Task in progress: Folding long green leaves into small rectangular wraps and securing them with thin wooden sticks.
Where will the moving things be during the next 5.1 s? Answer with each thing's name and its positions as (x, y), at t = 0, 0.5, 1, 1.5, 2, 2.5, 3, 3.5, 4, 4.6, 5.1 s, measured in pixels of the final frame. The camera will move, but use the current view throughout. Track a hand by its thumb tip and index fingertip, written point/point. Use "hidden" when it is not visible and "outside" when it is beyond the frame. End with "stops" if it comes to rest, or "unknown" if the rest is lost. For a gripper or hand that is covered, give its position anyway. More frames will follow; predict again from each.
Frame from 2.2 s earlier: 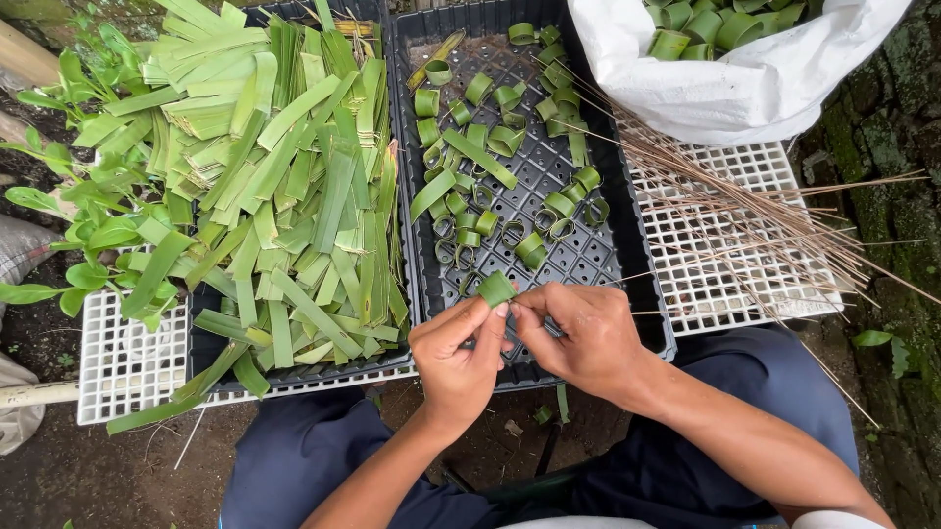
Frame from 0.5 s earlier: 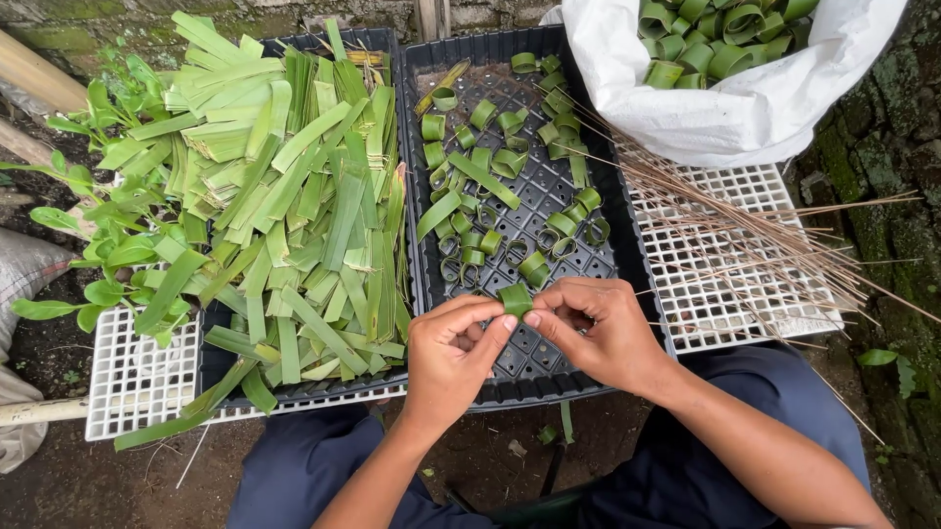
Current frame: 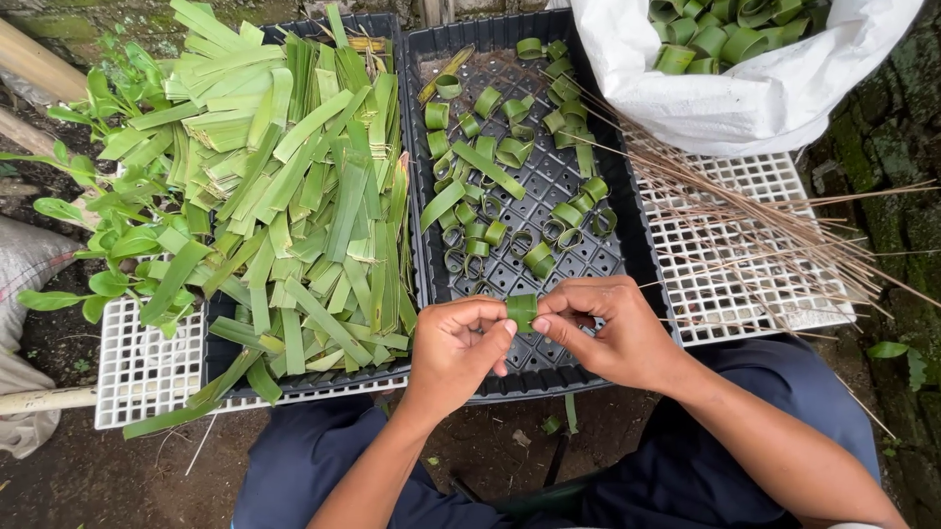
rolled green leaf strip: (522, 312) (524, 320) (524, 307) (522, 307) (518, 296) (504, 277) (508, 331) (480, 355) stops
flat green leaf strip: (346, 212) (346, 212) (346, 212) (346, 212) (346, 212) (346, 212) (346, 212) (346, 212) (338, 190) (369, 188) (505, 265)
thin wooden stick: hidden hidden hidden hidden (609, 292) (568, 260) (577, 251) (579, 241) (582, 251) (602, 255) (636, 225)
left hand: (514, 327)/(524, 321) (520, 335)/(528, 322) (511, 318)/(523, 312) (522, 324)/(531, 321) (522, 314)/(535, 318) (500, 295)/(509, 289) (529, 304)/(530, 282) (403, 227)/(409, 234) (329, 217)/(325, 215) (376, 217)/(379, 204) (495, 263)/(504, 251)
right hand: (534, 315)/(530, 326) (532, 321)/(532, 334) (546, 309)/(540, 315) (542, 313)/(539, 319) (540, 302)/(543, 308) (556, 284)/(561, 295) (557, 307)/(538, 299) (558, 291)/(558, 294) (561, 303)/(560, 308) (487, 333)/(488, 329) (517, 293)/(510, 287)

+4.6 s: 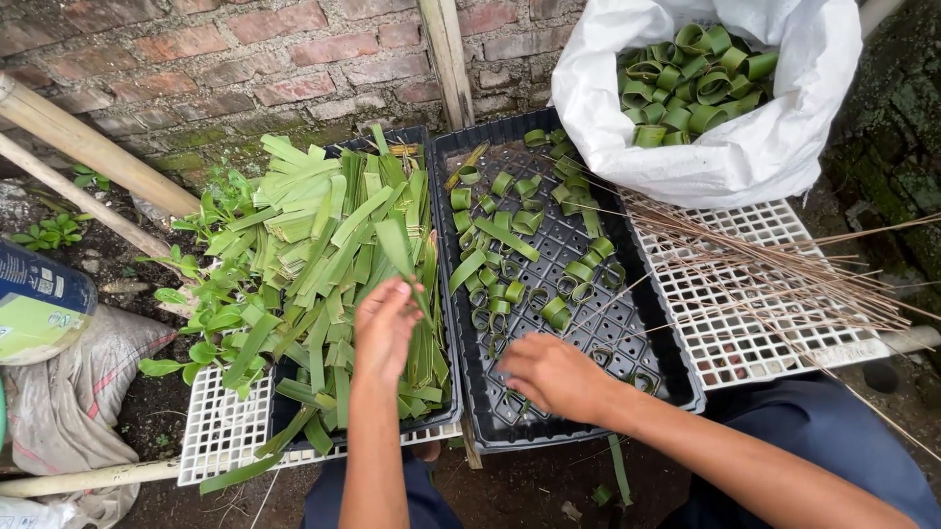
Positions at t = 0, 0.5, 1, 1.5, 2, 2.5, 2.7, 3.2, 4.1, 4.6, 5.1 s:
flat green leaf strip: (400, 262) (508, 314) (489, 331) (498, 336) (530, 371) (350, 290) hidden hidden (345, 293) stops
green leaf strip: hidden hidden hidden hidden hidden hidden hidden (332, 247) (508, 319) (523, 332) (540, 334)
thin wooden stick: (606, 306) (629, 276) (612, 285) (607, 286) (604, 287) (606, 286) (609, 281) (601, 285) (605, 285) (611, 285) (614, 284)
left hand: (409, 286)/(411, 276) (509, 317)/(516, 307) (481, 313)/(479, 308) (494, 321)/(492, 313) (534, 381)/(543, 367) (367, 285)/(364, 273) (397, 274)/(386, 262) (338, 248)/(338, 242) (501, 315)/(507, 311) (507, 315)/(513, 302) (514, 326)/(530, 321)
right hand: (508, 382)/(509, 380) (530, 344)/(525, 339) (530, 342)/(521, 340) (525, 354)/(513, 359) (542, 363)/(545, 372) (539, 346)/(528, 335) (535, 350)/(529, 345) (529, 365)/(523, 368) (527, 350)/(523, 358) (533, 344)/(540, 358) (542, 342)/(548, 353)

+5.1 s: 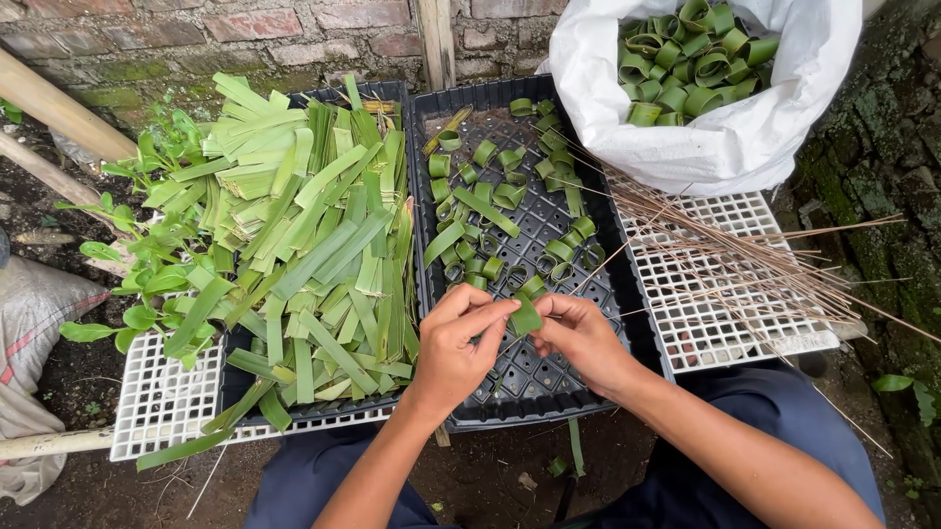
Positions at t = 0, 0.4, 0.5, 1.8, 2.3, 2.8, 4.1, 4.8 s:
green leaf strip: (525, 314) (523, 318) (523, 320) (513, 295) (446, 277) (449, 288) (496, 319) (498, 319)
thin wooden stick: (603, 266) (601, 266) (601, 265) (597, 267) (592, 274) (566, 289) (592, 318) (586, 312)
left hand: (501, 305)/(518, 301) (501, 312)/(521, 318) (500, 314)/(521, 319) (526, 314)/(524, 296) (448, 281)/(455, 267) (454, 298)/(460, 282) (502, 332)/(510, 316) (498, 329)/(511, 318)
right hand: (525, 323)/(530, 333) (529, 317)/(516, 328) (536, 309)/(517, 329) (520, 307)/(519, 311) (502, 338)/(493, 332) (518, 312)/(502, 313) (530, 337)/(527, 345) (521, 329)/(518, 334)

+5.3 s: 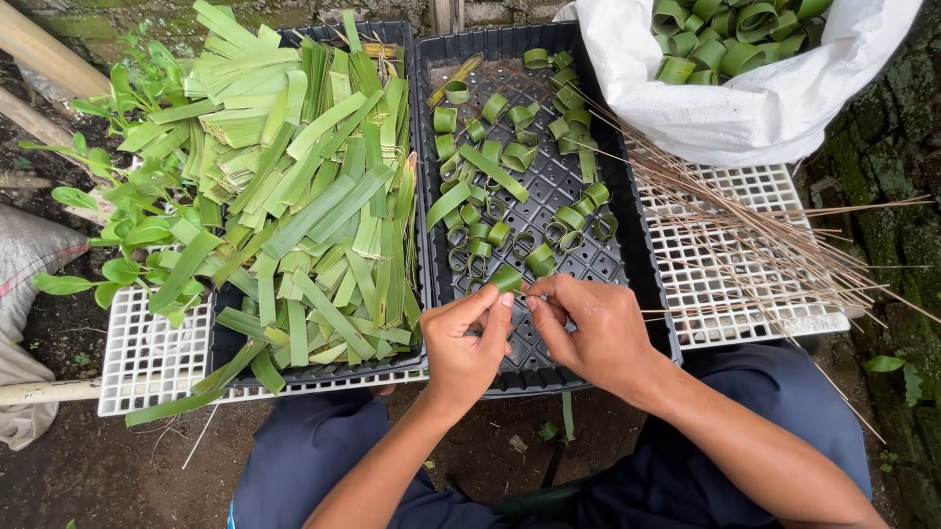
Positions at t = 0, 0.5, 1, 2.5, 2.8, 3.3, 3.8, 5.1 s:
green leaf strip: (506, 278) (515, 282) (521, 283) (524, 300) (527, 293) (522, 293) (524, 294) (544, 262)
thin wooden stick: (610, 309) (615, 302) (616, 307) hidden hidden hidden hidden (582, 276)
left hand: (504, 301)/(508, 278) (513, 302)/(517, 280) (517, 304)/(521, 280) (516, 308)/(524, 305) (513, 300)/(528, 302) (524, 303)/(530, 313) (526, 307)/(535, 301) (342, 191)/(346, 188)
right hand: (536, 299)/(534, 299) (539, 297)/(532, 299) (534, 296)/(528, 295) (539, 302)/(537, 311) (545, 297)/(540, 306) (540, 302)/(541, 308) (540, 297)/(538, 308) (476, 362)/(450, 351)

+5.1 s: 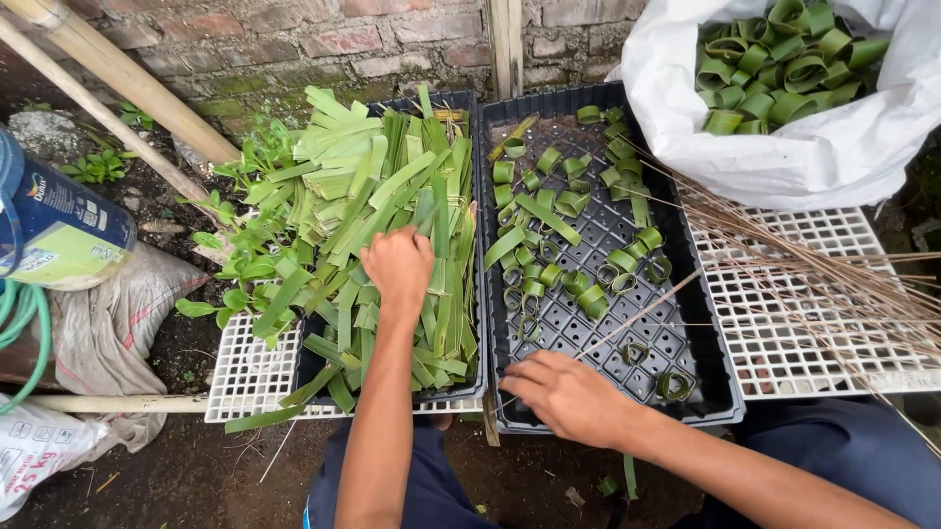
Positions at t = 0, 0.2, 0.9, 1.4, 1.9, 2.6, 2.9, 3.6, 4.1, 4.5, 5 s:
green leaf strip: hidden hidden (425, 229) (425, 229) (435, 223) (568, 338) (562, 337) (497, 295) (527, 307) (539, 314) (543, 313)
thin wooden stick: (625, 325) (625, 325) (625, 325) (625, 325) (625, 325) (625, 325) (625, 325) (646, 290) (650, 281) stops
left hand: (412, 237)/(415, 234) (389, 231)/(390, 217) (409, 259)/(405, 258) (382, 252)/(387, 243) (425, 265)/(420, 252) (568, 333)/(567, 338) (562, 331)/(561, 337) (491, 291)/(494, 293) (524, 299)/(526, 301) (537, 308)/(538, 311) (539, 306)/(544, 312)
right hand: (526, 396)/(501, 384) (544, 382)/(524, 361) (557, 385)/(545, 371) (562, 385)/(551, 374) (560, 375)/(546, 360) (592, 315)/(591, 319) (607, 301)/(601, 308) (689, 243)/(680, 256) (606, 317)/(601, 311) (555, 343)/(551, 354) (557, 343)/(552, 353)

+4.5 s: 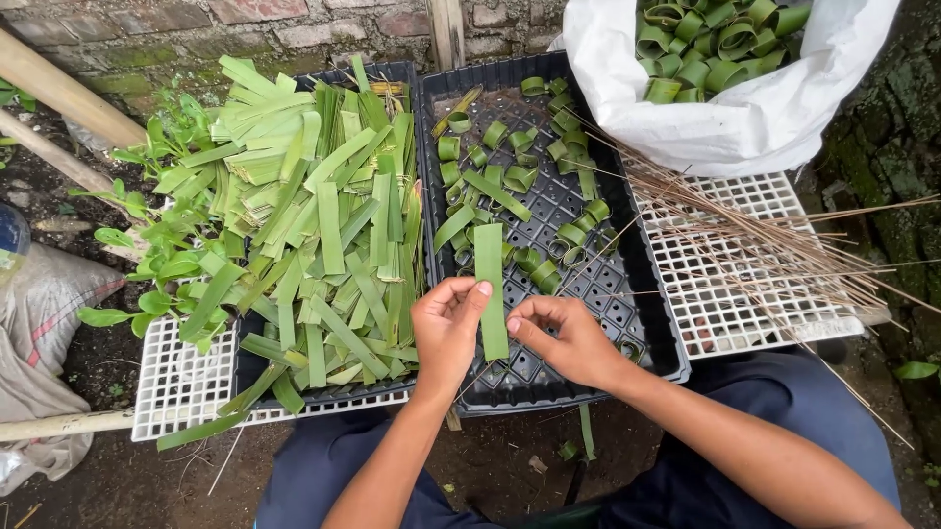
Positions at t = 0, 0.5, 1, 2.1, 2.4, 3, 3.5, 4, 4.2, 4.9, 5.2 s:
green leaf strip: (491, 291) (495, 290) (428, 264) (504, 295) (520, 308) (532, 311) (533, 314) (536, 306) (526, 303) (511, 284) (475, 266)
left hand: (489, 284)/(490, 287) (491, 283)/(496, 288) (420, 261)/(428, 263) (488, 285)/(492, 273) (502, 296)/(517, 288) (516, 316)/(529, 315) (518, 317)/(529, 315) (523, 316)/(520, 314) (521, 305)/(525, 307) (515, 302)/(515, 283) (477, 283)/(479, 274)
right hand: (509, 319)/(506, 330) (511, 319)/(507, 329) (515, 371)/(508, 377) (517, 319)/(523, 329) (522, 311)/(528, 322) (536, 302)/(531, 320) (540, 309)/(533, 326) (546, 310)/(537, 309) (534, 309)/(526, 309) (513, 300)/(515, 305) (496, 299)/(495, 280)

